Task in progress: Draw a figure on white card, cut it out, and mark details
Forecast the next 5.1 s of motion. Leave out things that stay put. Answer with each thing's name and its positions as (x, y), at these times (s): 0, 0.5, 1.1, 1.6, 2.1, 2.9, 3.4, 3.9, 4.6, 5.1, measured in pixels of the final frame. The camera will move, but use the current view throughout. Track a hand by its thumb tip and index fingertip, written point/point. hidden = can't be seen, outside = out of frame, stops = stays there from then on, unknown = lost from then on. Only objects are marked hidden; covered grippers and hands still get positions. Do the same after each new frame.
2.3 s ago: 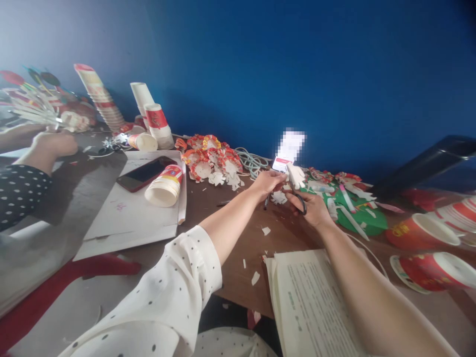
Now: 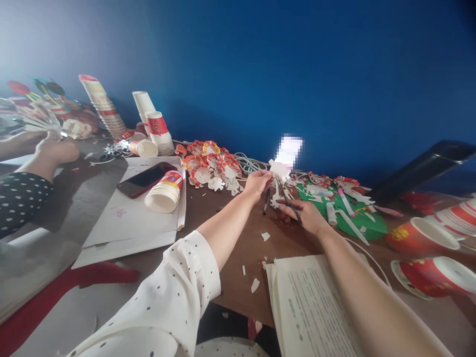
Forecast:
black-handled scissors: (286, 201) (304, 189) (301, 179) (306, 178) (308, 179) (304, 179) (303, 182) (317, 180) stops
white card figure cutout: (280, 170) (284, 179) (286, 187) (290, 185) (291, 185) (289, 184) (290, 188) (295, 192) (296, 188) (289, 184)
left hand: (272, 173)/(271, 176) (277, 179)/(276, 182) (280, 184)/(279, 184) (282, 187)/(283, 182) (283, 190)/(288, 188) (283, 187)/(284, 191) (287, 187)/(284, 189) (291, 191)/(286, 195) (288, 184)/(287, 182) (289, 185)/(282, 185)
right hand: (278, 206)/(275, 205) (297, 187)/(299, 184) (287, 181)/(287, 177) (291, 181)/(291, 177) (292, 182)/(294, 177) (288, 185)/(290, 180) (289, 182)/(289, 179) (298, 177)/(302, 177) (300, 177)/(304, 176) (302, 175)/(301, 176)

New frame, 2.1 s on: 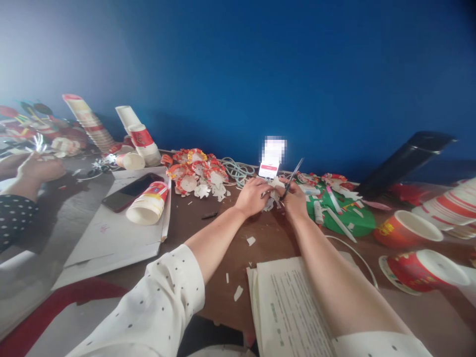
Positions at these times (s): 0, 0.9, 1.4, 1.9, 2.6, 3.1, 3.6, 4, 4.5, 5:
black-handled scissors: (291, 179) (287, 180) (287, 183) (299, 180) (300, 180) (298, 183) (294, 182) (291, 183) stops
left hand: (268, 192)/(274, 190) (268, 189)/(270, 193) (271, 189)/(270, 191) (275, 193)/(272, 197) (272, 186)/(272, 184) (273, 187)/(267, 187) (270, 185)/(265, 187) (270, 185)/(264, 187) (268, 185)/(266, 184) (267, 187)/(266, 180)
right hand: (275, 184)/(278, 179) (272, 187)/(275, 181) (272, 184)/(274, 181) (280, 178)/(286, 178) (282, 179)/(288, 177) (284, 176)/(285, 177) (275, 184)/(282, 176) (273, 184)/(280, 177) stops

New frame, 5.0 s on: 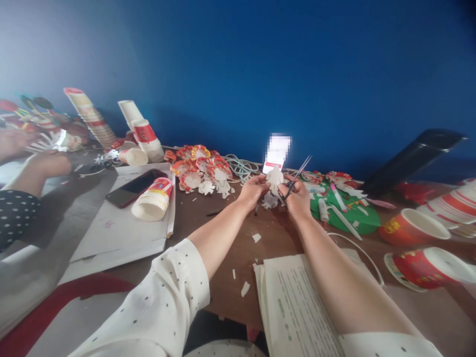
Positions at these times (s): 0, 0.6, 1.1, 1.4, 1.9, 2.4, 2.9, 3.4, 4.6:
black-handled scissors: (295, 179) (295, 180) (294, 181) (293, 180) (295, 180) (288, 181) (279, 185) (285, 180) (287, 188)
white card figure cutout: (274, 178) (276, 178) (274, 178) (275, 179) (275, 180) (270, 183) (265, 186) (263, 183) (261, 182)
left hand: (272, 184)/(271, 177) (272, 186)/(272, 175) (272, 185)/(270, 174) (274, 186)/(271, 176) (273, 188)/(272, 177) (272, 177)/(268, 177) (268, 176)/(264, 179) (265, 176)/(263, 177) (261, 184)/(263, 175)
right hand: (277, 184)/(283, 176) (279, 184)/(283, 176) (277, 183)/(283, 176) (276, 184)/(283, 177) (276, 184)/(282, 177) (270, 187)/(276, 179) (265, 191)/(269, 182) (272, 183)/(276, 177) (288, 193)/(290, 195)

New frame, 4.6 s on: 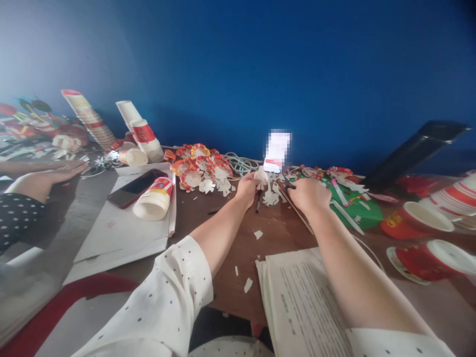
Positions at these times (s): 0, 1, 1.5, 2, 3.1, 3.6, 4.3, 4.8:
white card figure cutout: (261, 178) hidden hidden hidden (277, 213) (273, 203) (272, 211) (274, 210)
white marker with green end: (348, 218) (348, 218) (336, 202) (322, 184) (301, 193) (312, 191) (310, 199) (306, 201)
right hand: (289, 189)/(291, 191) (336, 177)/(339, 182) unknown

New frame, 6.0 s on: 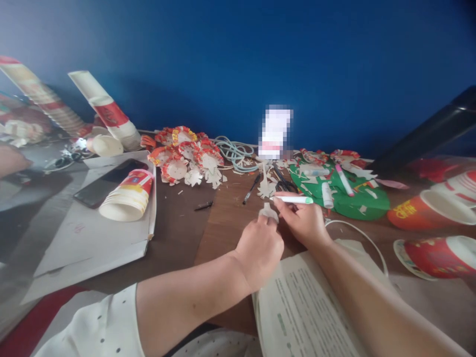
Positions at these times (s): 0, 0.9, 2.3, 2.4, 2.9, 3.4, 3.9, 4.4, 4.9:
right hand: (276, 199)/(274, 197) (282, 200)/(279, 203) (275, 204)/(273, 207) (275, 203)/(273, 207) (272, 205)/(271, 208) (271, 205)/(270, 208) (271, 205)/(270, 208) stops

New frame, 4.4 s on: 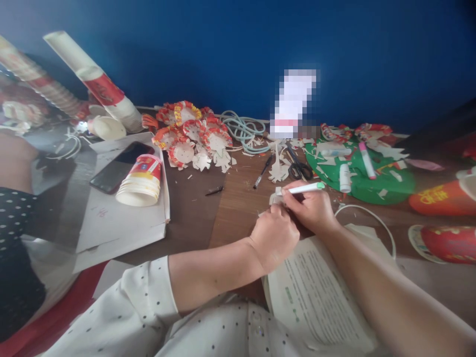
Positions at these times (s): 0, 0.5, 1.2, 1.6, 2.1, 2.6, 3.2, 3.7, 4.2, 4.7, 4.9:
right hand: (283, 191)/(283, 194) (284, 191)/(284, 195) (285, 192)/(286, 196) (286, 193)/(286, 197) (286, 193)/(287, 198) (287, 193)/(288, 199) (293, 187)/(294, 192) (288, 191)/(289, 197) stops

